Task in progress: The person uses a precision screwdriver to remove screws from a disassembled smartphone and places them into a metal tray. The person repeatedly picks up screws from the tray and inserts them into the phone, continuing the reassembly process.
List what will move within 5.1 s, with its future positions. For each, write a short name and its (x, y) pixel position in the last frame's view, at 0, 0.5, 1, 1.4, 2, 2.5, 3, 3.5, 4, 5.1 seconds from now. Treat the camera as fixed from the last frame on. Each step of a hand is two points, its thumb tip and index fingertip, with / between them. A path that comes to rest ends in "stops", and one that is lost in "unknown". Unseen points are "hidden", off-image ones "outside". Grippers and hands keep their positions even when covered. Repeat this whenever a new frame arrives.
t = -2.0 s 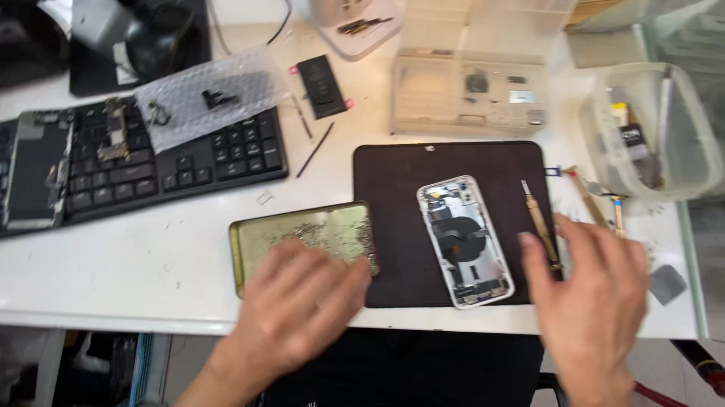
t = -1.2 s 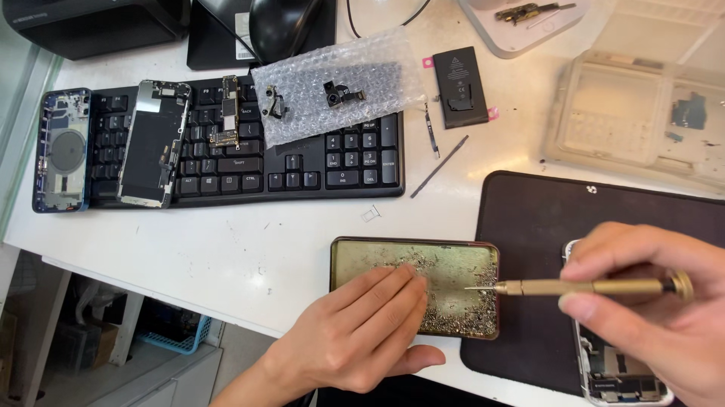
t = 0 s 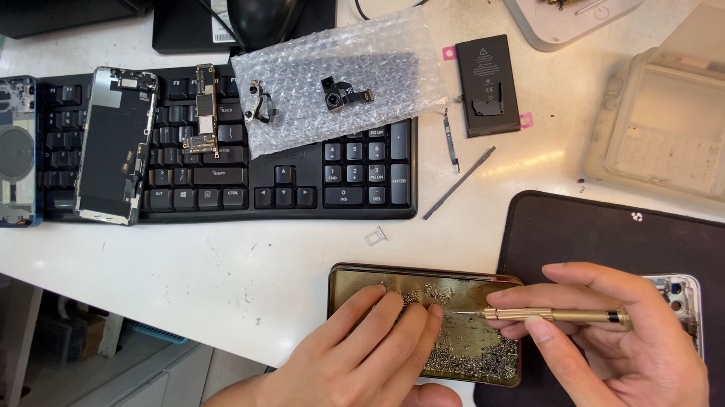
gold precision screwdriver: (549, 315) (547, 313) (542, 318) (543, 313) (541, 311) (541, 308) (543, 312) (541, 312) outside (705, 386)
white open smartphone housing: (663, 339) (663, 339) (663, 339) (663, 339) (663, 339) (663, 339) (663, 339) (663, 339) (663, 339) outside
left hand: (449, 390)/(430, 316) (456, 394)/(426, 326) (453, 382)/(429, 324) (445, 346)/(432, 319) (437, 338)/(433, 329) (445, 341)/(433, 326) (438, 337)/(434, 330) (445, 344)/(435, 328) outside/(578, 392) outside/(591, 385)
right hand: (547, 313)/(556, 266) (545, 312)/(552, 265) (537, 319)/(541, 271) (546, 314)/(542, 267) (545, 312)/(541, 266) (545, 311)/(541, 260) (545, 313)/(544, 264) (542, 311)/(541, 263) outside outside/(718, 379)

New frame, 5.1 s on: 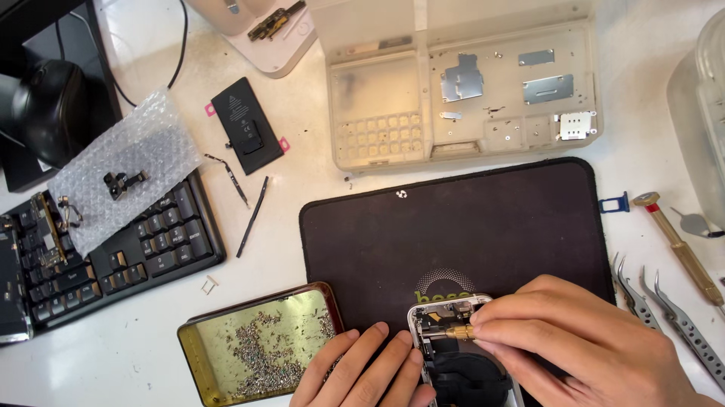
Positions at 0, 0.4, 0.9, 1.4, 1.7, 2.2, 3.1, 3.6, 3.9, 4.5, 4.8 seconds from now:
right hand: (485, 351)/(484, 323) (481, 348)/(481, 321) (480, 347)/(478, 318) (477, 349)/(474, 322) (476, 353)/(467, 321) (475, 352)/(464, 315) (467, 349)/(459, 312) (465, 345)/(458, 308) (462, 340)/(455, 307) (474, 358)/(464, 322) (476, 351)/(467, 313)

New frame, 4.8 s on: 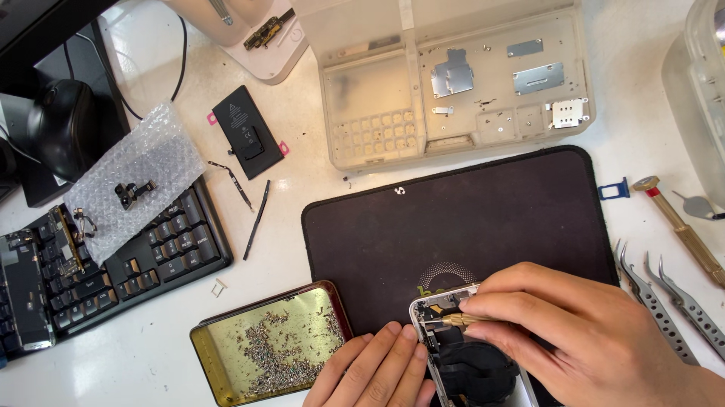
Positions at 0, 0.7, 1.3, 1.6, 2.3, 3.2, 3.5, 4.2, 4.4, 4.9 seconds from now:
gold precision screwdriver: (478, 319) (479, 317) (482, 316) (482, 318) (482, 315) (490, 309) stops
right hand: (481, 346)/(471, 308) (478, 341)/(471, 305) (479, 342)/(471, 307) (477, 341)/(469, 305) (478, 335)/(472, 305) (488, 341)/(468, 294) (482, 346)/(470, 296) (491, 334)/(484, 293) (486, 330)/(482, 295) (483, 334)/(478, 298)

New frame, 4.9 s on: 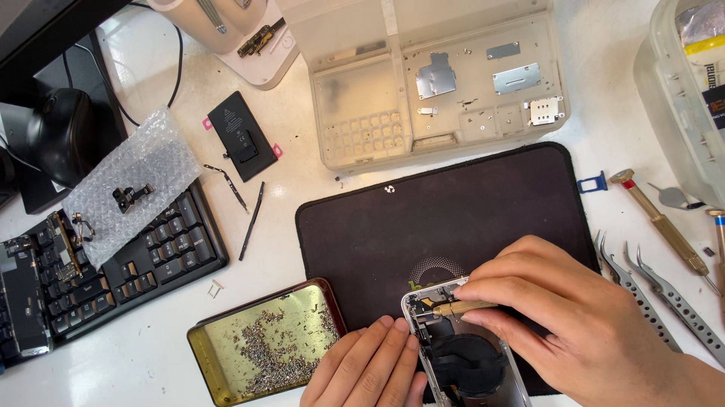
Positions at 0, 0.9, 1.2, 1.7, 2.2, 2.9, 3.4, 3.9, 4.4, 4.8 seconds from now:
gold precision screwdriver: (476, 304) (476, 305) (477, 304) (474, 307) (476, 303) (477, 303) (566, 285) (616, 315) (616, 315) hidden
white open smartphone housing: (466, 361) (466, 361) (467, 362) (466, 362) (467, 362) (467, 360) (481, 355) (498, 363) (498, 367) (492, 367)
curved metal tweezers: (636, 297) (636, 297) (636, 297) (636, 297) (636, 297) (636, 297) (681, 312) outside (719, 318) (598, 334)
left hand: (424, 366)/(414, 341) (423, 365)/(414, 341) (424, 366)/(415, 340) (424, 365)/(415, 339) (426, 367)/(416, 339) (424, 362)/(416, 338) (429, 357)/(424, 329) (465, 378)/(434, 327) (467, 379)/(444, 329) (472, 385)/(443, 325)
right hand: (473, 330)/(467, 295) (472, 332)/(466, 299) (470, 329)/(465, 298) (474, 325)/(461, 295) (473, 330)/(458, 295) (475, 327)/(469, 300) (563, 303)/(576, 275) (693, 311)/(720, 280) (692, 308)/(718, 261) (580, 358)/(537, 297)

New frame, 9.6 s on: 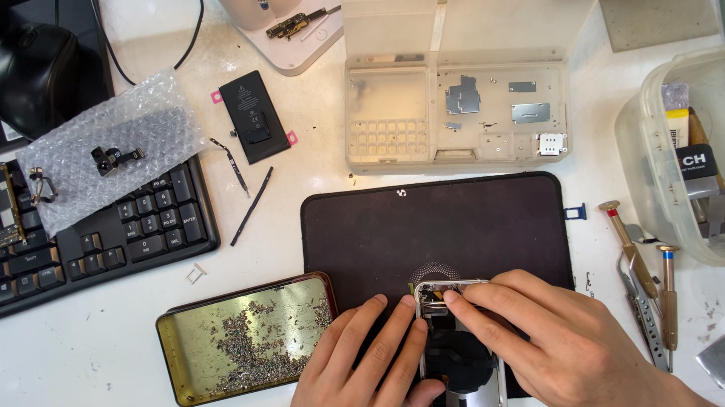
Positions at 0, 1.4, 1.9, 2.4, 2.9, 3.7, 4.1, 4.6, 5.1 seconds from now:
curved metal tweezers: (494, 312) (490, 315) (491, 315) (491, 315) (492, 314) (489, 321) (484, 328) (489, 324) (489, 324)
right hand: (489, 333)/(457, 299) (490, 339)/(461, 299) (489, 335)/(460, 298) (487, 336)/(459, 298) (488, 334)/(459, 298) (478, 341)/(456, 300) (473, 347)/(448, 311) (480, 338)/(459, 305) (481, 338)/(458, 305)

